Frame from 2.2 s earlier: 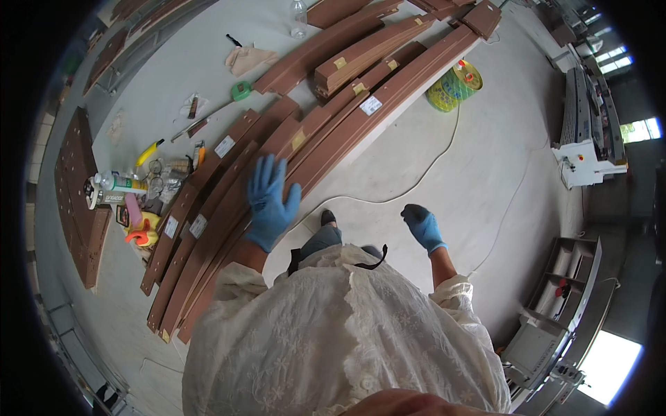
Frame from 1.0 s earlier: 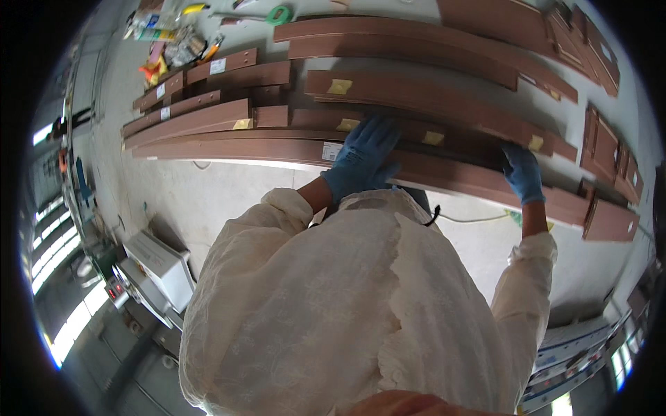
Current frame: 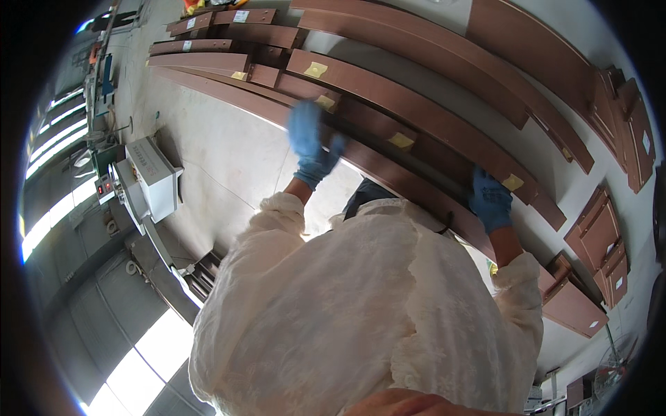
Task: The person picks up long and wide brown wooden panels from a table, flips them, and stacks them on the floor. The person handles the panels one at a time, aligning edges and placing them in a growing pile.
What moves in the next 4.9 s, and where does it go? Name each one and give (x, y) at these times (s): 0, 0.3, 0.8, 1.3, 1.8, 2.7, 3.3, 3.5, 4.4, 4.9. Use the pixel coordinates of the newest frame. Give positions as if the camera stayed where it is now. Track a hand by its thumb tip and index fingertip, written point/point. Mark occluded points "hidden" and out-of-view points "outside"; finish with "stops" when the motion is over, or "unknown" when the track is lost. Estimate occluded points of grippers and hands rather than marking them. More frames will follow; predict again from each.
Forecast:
narrow brown wooden strip: (425, 51) (425, 51) (425, 51) (425, 51) (423, 53) (413, 54) (442, 135) (452, 161) (455, 238) (440, 278)
left hand: (340, 133)/(317, 107) (303, 118)/(298, 118) (299, 122)/(297, 120) (271, 79)/(243, 66) (325, 24)/(312, 25) (304, 19)/(298, 18) (273, 52)/(306, 52) (302, 86)/(337, 76) (283, 198)/(317, 159) (326, 262)/(350, 242)
right hand: (479, 188)/(481, 165) (477, 192)/(482, 167) (473, 208)/(480, 193) (517, 121)/(529, 121) (514, 114)/(521, 129) (522, 123)/(523, 130) (564, 213)/(565, 207) (572, 248)/(588, 261) (544, 353)/(560, 322) (559, 321)/(577, 280)

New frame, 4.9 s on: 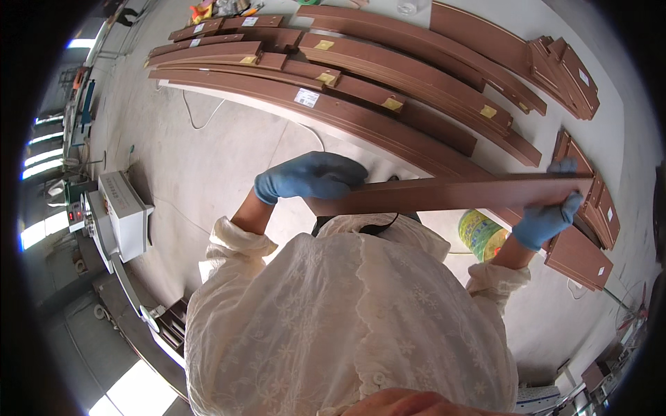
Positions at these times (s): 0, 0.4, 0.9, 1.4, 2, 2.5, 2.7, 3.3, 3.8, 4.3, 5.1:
narrow brown wooden strip: (458, 193) (378, 155) (229, 135) (151, 137) (145, 118) (132, 125) (114, 144) (112, 122) (114, 109) (129, 83) (143, 34)
left hand: (340, 195)/(363, 171) (329, 217)/(345, 205) (209, 216)/(225, 193) (145, 163)/(158, 141) (142, 102)/(152, 100) (118, 114)/(130, 103) (93, 135)/(103, 119) (88, 110)/(98, 98) (97, 98)/(103, 91) (110, 77)/(117, 72) (122, 36)/(131, 31)
right hand: (577, 196)/(571, 165) (464, 76)/(458, 44) (155, 178)/(157, 126) (201, 68)/(199, 48) (288, 38)/(292, 26) (117, 130)/(118, 107) (128, 135)/(128, 114) (141, 95)/(143, 84) (144, 90)/(145, 85) (147, 93)/(152, 90) (134, 67)/(138, 62)

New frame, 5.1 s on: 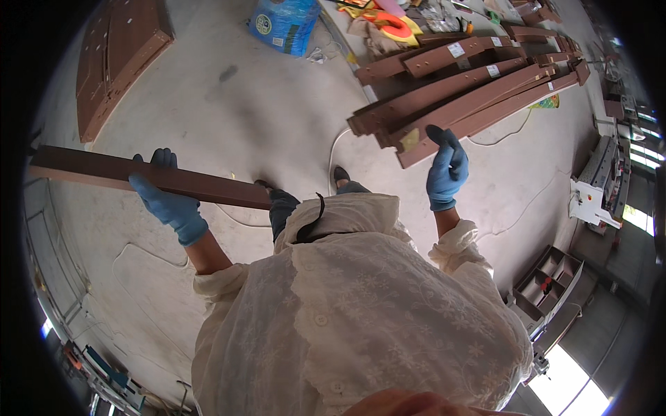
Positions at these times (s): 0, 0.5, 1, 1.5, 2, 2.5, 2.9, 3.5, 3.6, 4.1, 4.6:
narrow brown wooden strip: (146, 176) (111, 154) (94, 110) (78, 116) (84, 92) (98, 76) (105, 72) (104, 77) stops
left hand: (135, 181)/(141, 159) (105, 151)/(113, 146) (104, 107)/(102, 115) (83, 113)/(80, 122) (88, 96)/(81, 102) (102, 79)/(96, 83) (109, 75)/(102, 79) (109, 87)/(105, 86) (109, 90)/(104, 88) (113, 99)/(111, 91) (113, 98)/(110, 90)
right hand: (441, 147)/(432, 134) (174, 195)/(171, 171) (120, 136)/(128, 131) (94, 115)/(100, 113) (106, 97)/(112, 95) (115, 90)/(121, 91) (110, 100)/(115, 100) stops

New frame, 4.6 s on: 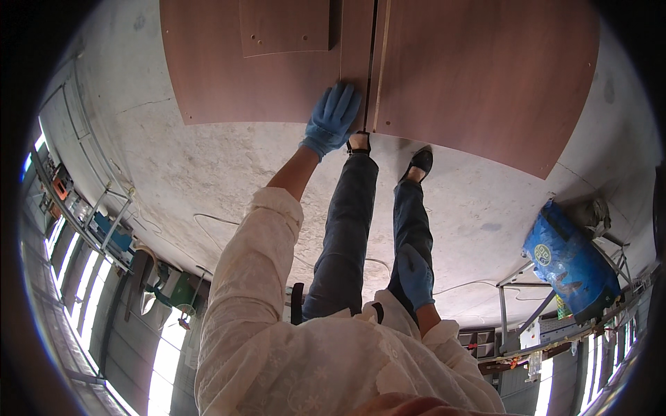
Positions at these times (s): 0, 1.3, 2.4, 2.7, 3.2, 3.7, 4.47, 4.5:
narrow brown wooden strip: (356, 42) (357, 50) (367, 63) (368, 67) (367, 67) (370, 64) (364, 42) (365, 42)
left hand: (356, 124)/(358, 96) (350, 133)/(363, 126) (358, 126)/(368, 120) stops
right hand: (403, 256)/(405, 247) (371, 36)/(383, 10) (359, 28)/(361, 2) (357, 32)/(359, 6) stops

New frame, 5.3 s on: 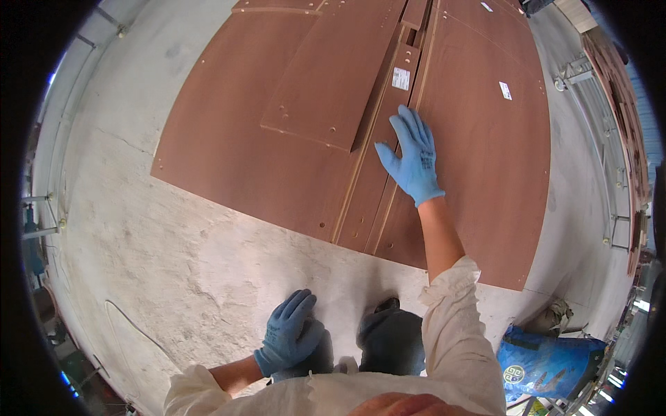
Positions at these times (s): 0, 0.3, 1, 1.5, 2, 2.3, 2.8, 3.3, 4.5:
left hand: (311, 319)/(313, 295) (315, 336)/(315, 318) (262, 415)/(244, 397) (246, 402)/(235, 387) outside/(301, 408) outside (452, 360)/(419, 339) (589, 308)/(579, 303) (630, 179)/(622, 179)
right hand: (380, 144)/(396, 120) (408, 220)/(425, 196) (428, 413)/(428, 402) outside (477, 397)/(469, 390) (484, 391)/(473, 392) (509, 407)/(496, 404) (538, 383)/(528, 384) (614, 243)/(613, 248)

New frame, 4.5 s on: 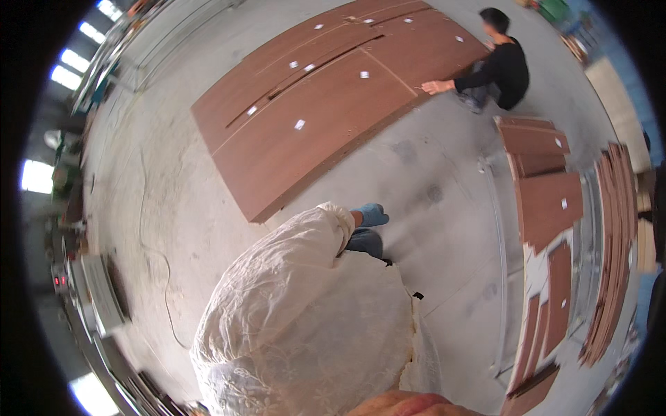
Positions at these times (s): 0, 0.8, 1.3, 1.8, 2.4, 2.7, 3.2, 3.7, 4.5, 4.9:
medium-width brown panel with white label: (533, 140) (533, 140) (533, 140) (536, 138) (540, 141) (545, 146) (559, 183) (550, 204) (563, 189) (563, 189)
wide brown wooden panel: (539, 161) (539, 161) (539, 161) (539, 161) (539, 161) (539, 161) (539, 161) (536, 145) (532, 143) (538, 133)
left hand: (386, 218)/(379, 216) (442, 142)/(433, 145) (486, 130)/(469, 127) (492, 138)/(488, 141) (505, 135)/(498, 139) (513, 136)/(507, 140) (519, 188)/(515, 190) (509, 139)/(495, 141) (502, 136)/(494, 140) (519, 120)/(517, 120)
right hand: (407, 319)/(405, 324) (478, 203)/(476, 204) (511, 168)/(508, 171) (508, 154)/(505, 159) (531, 154)/(521, 157) (537, 160)/(528, 160) (547, 207)/(540, 208) (539, 222)/(528, 227) (559, 209)/(554, 215) (548, 159)/(542, 163)

